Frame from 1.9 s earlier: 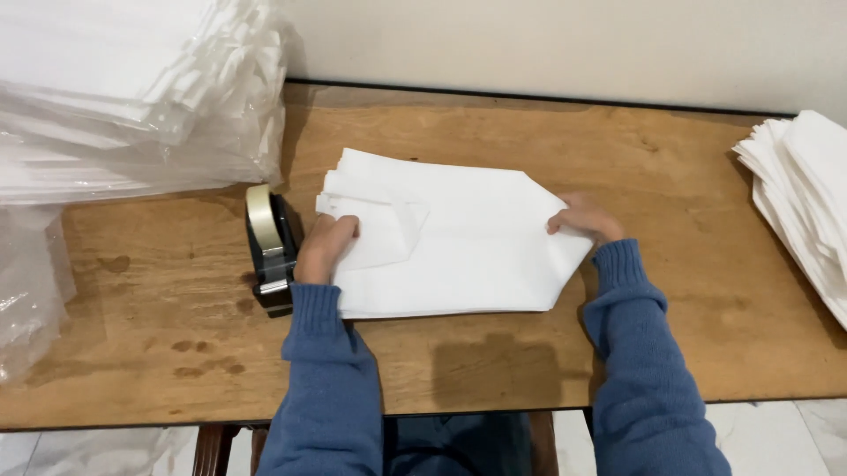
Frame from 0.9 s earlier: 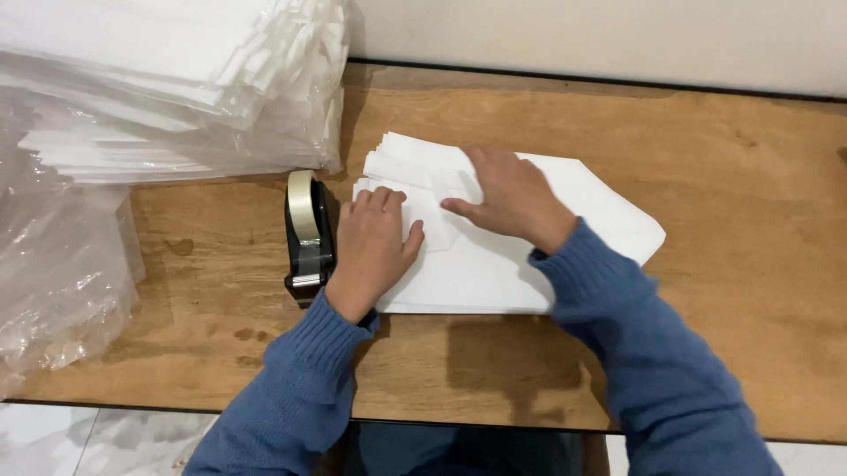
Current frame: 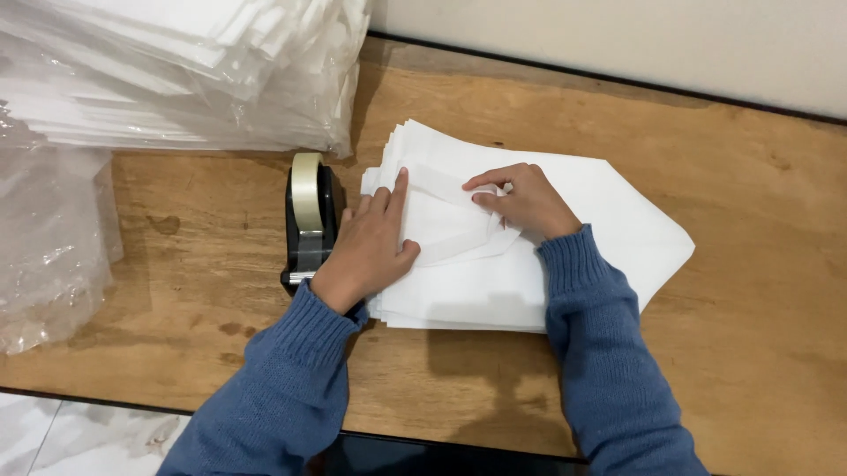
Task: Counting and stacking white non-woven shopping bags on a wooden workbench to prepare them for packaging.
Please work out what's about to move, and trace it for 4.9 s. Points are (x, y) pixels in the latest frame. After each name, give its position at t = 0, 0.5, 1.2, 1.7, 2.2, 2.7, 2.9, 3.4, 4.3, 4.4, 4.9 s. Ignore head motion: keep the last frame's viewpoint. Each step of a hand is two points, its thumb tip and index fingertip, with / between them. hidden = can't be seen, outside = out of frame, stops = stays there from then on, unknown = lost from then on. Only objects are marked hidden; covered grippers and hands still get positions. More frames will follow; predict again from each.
stack of white non-woven bags: (519, 245) (521, 247) (538, 216) (529, 217) (531, 220) (530, 226) (531, 226) (531, 224) (543, 220) stops
left hand: (408, 242)/(406, 175) (410, 242)/(415, 178) (423, 258)/(411, 190) (429, 266)/(408, 195) (390, 266)/(400, 256) (387, 262)/(378, 236) (394, 265)/(376, 243) (388, 264)/(372, 257) (404, 249)/(390, 252) (403, 250)/(388, 255) (402, 251)/(383, 254)
right hand: (474, 201)/(464, 190) (480, 201)/(468, 191) (431, 198)/(411, 182) (407, 176)/(397, 169) (406, 176)/(397, 172) (397, 174)/(395, 164) (396, 173)/(404, 129) (395, 171)/(422, 123) (426, 169)/(463, 162) (422, 171)/(455, 162) (421, 171)/(423, 151)

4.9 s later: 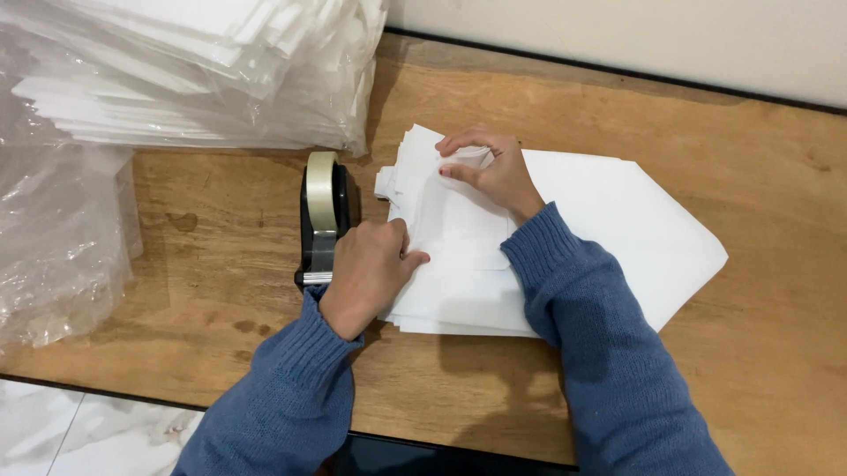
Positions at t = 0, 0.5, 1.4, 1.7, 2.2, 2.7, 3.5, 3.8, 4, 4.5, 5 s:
left hand: (417, 254)/(398, 256) (417, 234)/(402, 234) (412, 240)/(429, 218) (441, 239)/(434, 229) (416, 244)/(430, 244) (419, 240)/(424, 227) (424, 239)/(422, 223) (448, 237)/(423, 212) (444, 246)/(423, 206) (442, 259)/(436, 219) (431, 250)/(436, 219)
right hand: (437, 171)/(439, 151) (439, 170)/(424, 149) (443, 159)/(432, 148) (442, 161)/(429, 150) (443, 163)/(440, 157) (443, 160)/(447, 165) (444, 163)/(435, 158) (455, 161)/(448, 151) (464, 162)/(454, 147) (453, 167)/(443, 144) (464, 172)/(449, 142)

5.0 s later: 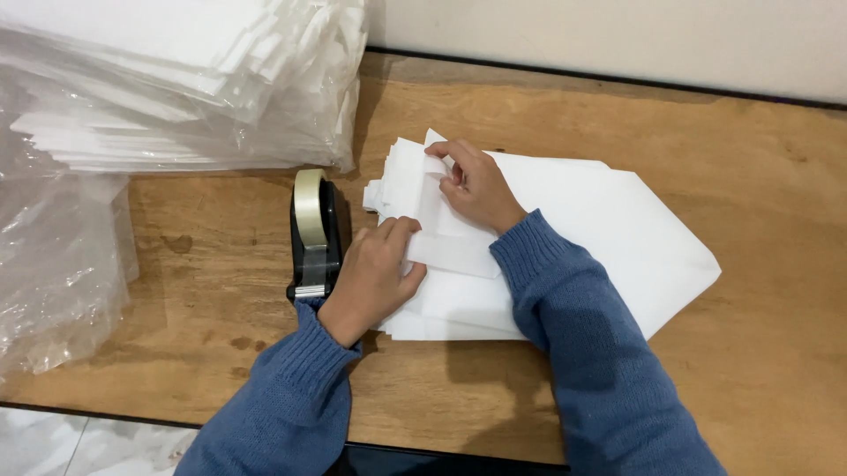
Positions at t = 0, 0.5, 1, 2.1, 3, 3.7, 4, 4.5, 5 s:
stack of white non-woven bags: (553, 231) (551, 231) (551, 232) (549, 234) (561, 235) (542, 241) (543, 255) (540, 257) (539, 248)
left hand: (417, 258)/(420, 228) (405, 255)/(421, 219) (412, 242)/(413, 220) (423, 253)/(419, 219) (416, 254)/(418, 238) (381, 201)/(382, 179) (407, 228)/(379, 157) (378, 203)/(383, 211) (409, 234)/(394, 164)
right hand: (447, 181)/(430, 153) (431, 171)/(422, 157) (431, 178)/(417, 166) (426, 188)/(419, 178) (445, 180)/(436, 151) (418, 245)/(408, 185) (456, 220)/(450, 228) (388, 291)/(390, 231) (414, 259)/(412, 244)

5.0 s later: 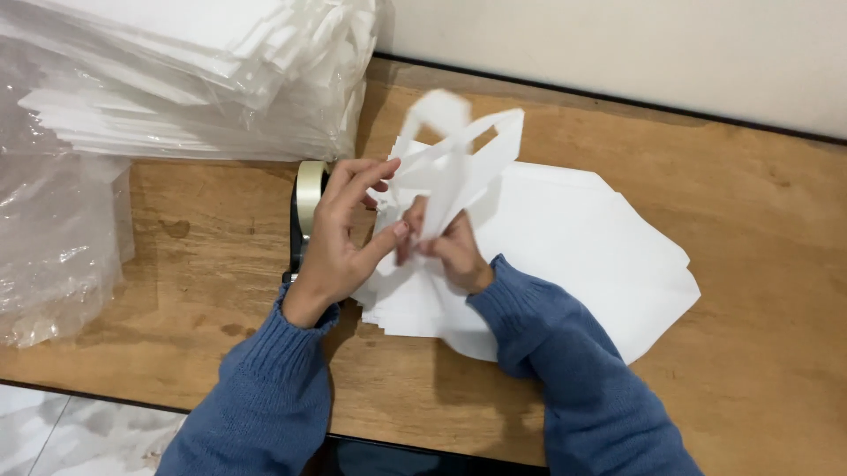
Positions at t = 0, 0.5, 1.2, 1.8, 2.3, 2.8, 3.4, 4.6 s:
stack of white non-woven bags: (532, 245) (555, 245) (535, 242) (538, 238) (548, 244) (557, 245) (542, 254) (538, 251)
left hand: (406, 223)/(395, 155) (407, 269)/(418, 252) (365, 191)/(332, 155) (397, 309)/(403, 245) (427, 277)/(421, 217) (368, 191)/(392, 212) (375, 240)/(408, 184) (389, 237)/(354, 173)
right hand: (410, 251)/(408, 237) (518, 164)/(512, 169) (378, 261)/(401, 237) (456, 212)/(466, 212) (492, 188)/(504, 183) (537, 169)/(536, 170) (404, 231)/(402, 208) (359, 302)/(362, 221)

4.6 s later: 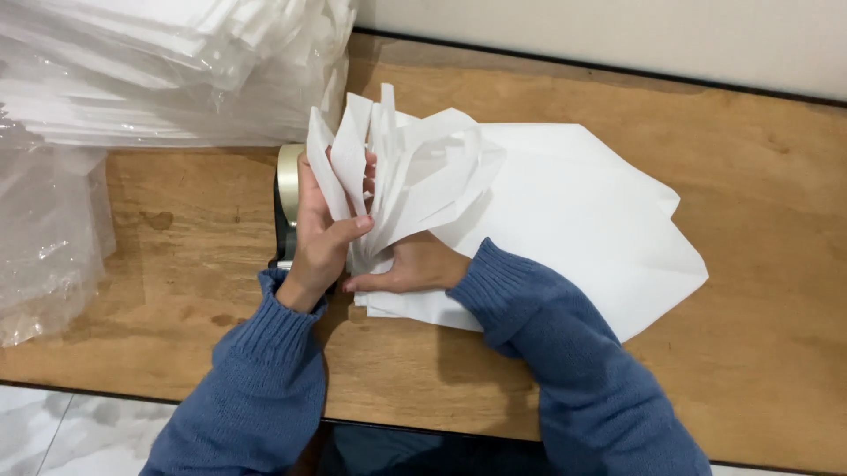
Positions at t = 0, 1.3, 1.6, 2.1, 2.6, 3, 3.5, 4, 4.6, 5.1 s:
stack of white non-woven bags: (527, 227) (543, 213) (527, 218) (528, 211) (531, 211) (528, 212) (520, 218) (526, 214) (538, 208) (530, 217)
left hand: (372, 219)/(334, 153) (356, 181)/(368, 195) (353, 173)/(374, 152) (387, 229)/(386, 203) (375, 230)/(380, 224) (383, 239)/(389, 216) (350, 183)/(371, 145) (377, 236)/(398, 207) (367, 190)/(359, 195) (350, 184)/(333, 140)
right hand: (343, 286)/(344, 203) (489, 162)/(503, 139) (371, 232)/(377, 214) (440, 190)/(438, 154) (458, 177)/(472, 148) (459, 176)/(476, 149) (342, 265)/(351, 208) (448, 176)/(453, 164) (471, 160)/(476, 150) (342, 261)/(355, 169)

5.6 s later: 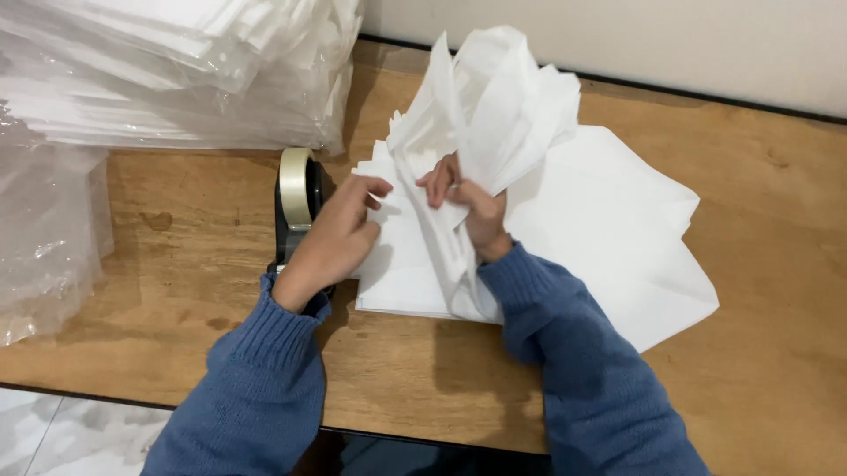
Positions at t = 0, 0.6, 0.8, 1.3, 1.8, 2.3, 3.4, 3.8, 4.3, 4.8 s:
left hand: (365, 234)/(389, 190) (403, 245)/(405, 203) (346, 178)/(335, 152) (377, 195)/(373, 141) (404, 310)/(416, 248) (418, 264)/(409, 242) (323, 183)/(367, 186) (383, 198)/(381, 168) (425, 283)/(421, 214) (398, 271)/(418, 234)
right hand: (443, 190)/(448, 194) (468, 179)/(484, 173) (449, 182)/(464, 179) (361, 244)/(385, 172) (461, 184)/(480, 165) (457, 182)/(477, 168) (351, 252)/(378, 176) (382, 234)/(397, 179) (454, 201)/(466, 174) (451, 203)/(460, 175)

